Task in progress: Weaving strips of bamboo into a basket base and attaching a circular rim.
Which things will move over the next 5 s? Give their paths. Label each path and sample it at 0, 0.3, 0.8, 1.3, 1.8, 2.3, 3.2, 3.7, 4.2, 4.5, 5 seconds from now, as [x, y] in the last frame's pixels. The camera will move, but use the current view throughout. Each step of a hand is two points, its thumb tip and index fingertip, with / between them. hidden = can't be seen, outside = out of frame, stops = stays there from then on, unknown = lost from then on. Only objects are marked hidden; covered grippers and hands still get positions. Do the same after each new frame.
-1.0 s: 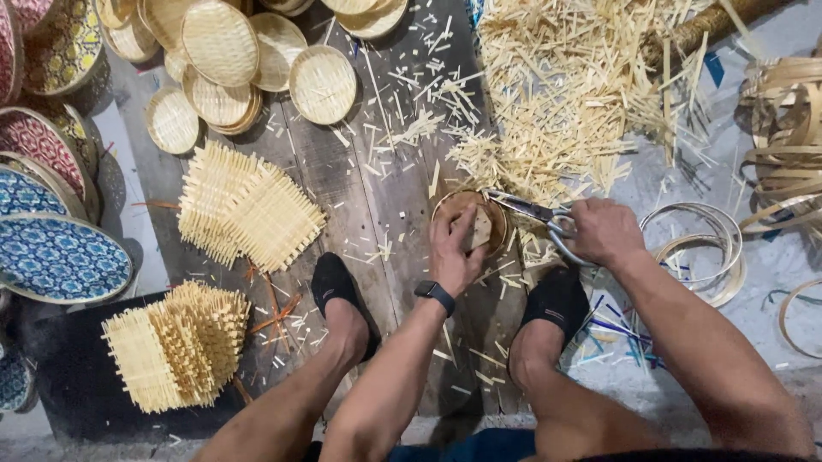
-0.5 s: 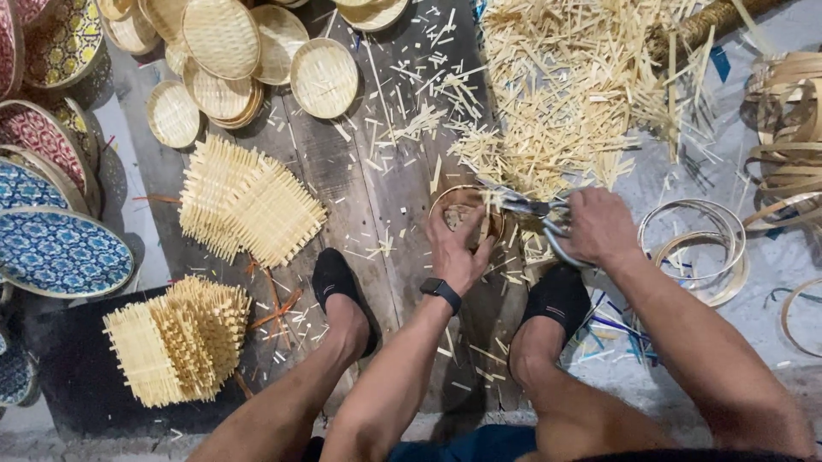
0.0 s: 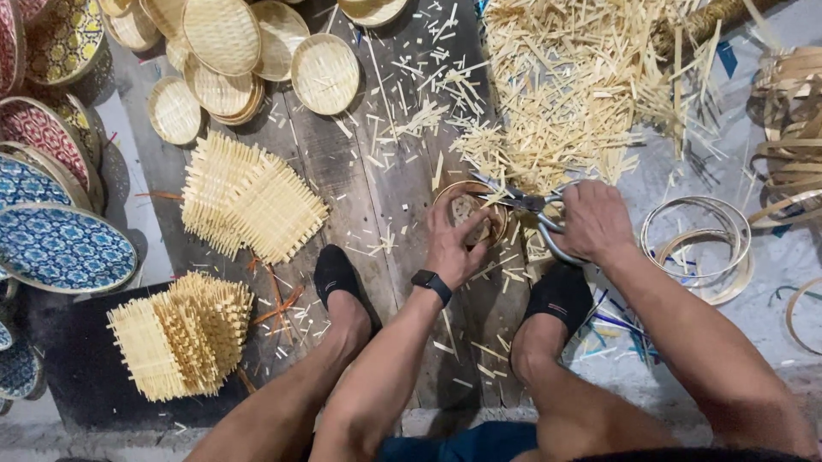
large metal scissors: [536, 205] [554, 211] [578, 189] [600, 178] stops
small round bamboo basket: [467, 217] [466, 224] [471, 225] [483, 238] [482, 241] [483, 236] [457, 235] [444, 235] [448, 257] [449, 222] hidden
round wooden mold with handle: [469, 218] [467, 226] [470, 227] [480, 246] [480, 239] [487, 240] [495, 254] [543, 257] [555, 258] [554, 263] [492, 247]
left hand: [481, 244]/[484, 212] [474, 249]/[483, 221] [463, 220]/[460, 191] [480, 209]/[481, 200] [450, 247]/[452, 244] [458, 250]/[460, 237] [495, 219]/[494, 215] [419, 204]/[417, 212] [436, 210]/[433, 192] [418, 189]/[424, 183] [471, 228]/[470, 224]
right hand: [547, 230]/[573, 203] [562, 225]/[584, 212] [576, 211]/[605, 206] [508, 234]/[511, 227] [508, 245]/[510, 246] [519, 237]/[525, 239] [508, 249]/[516, 240] [571, 256]/[553, 240] [580, 256]/[560, 243] [579, 257]/[560, 248] [537, 236]/[509, 223]

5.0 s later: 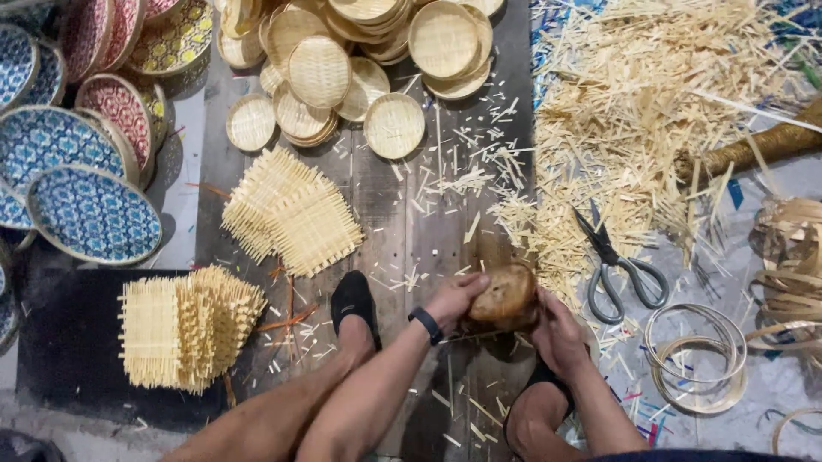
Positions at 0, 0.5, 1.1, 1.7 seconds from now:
round wooden mold with handle: [502, 296] [477, 276] [477, 276] hidden
square woven bamboo mat: [315, 227] [312, 222] [329, 174] [475, 278]
left hand: [484, 276]/[482, 274] [329, 258]/[315, 229] [340, 217]/[347, 202] [444, 279]/[435, 269]
right hand: [546, 293]/[521, 278] [515, 299]/[508, 299] [535, 285]/[520, 285] [505, 292]/[511, 284]

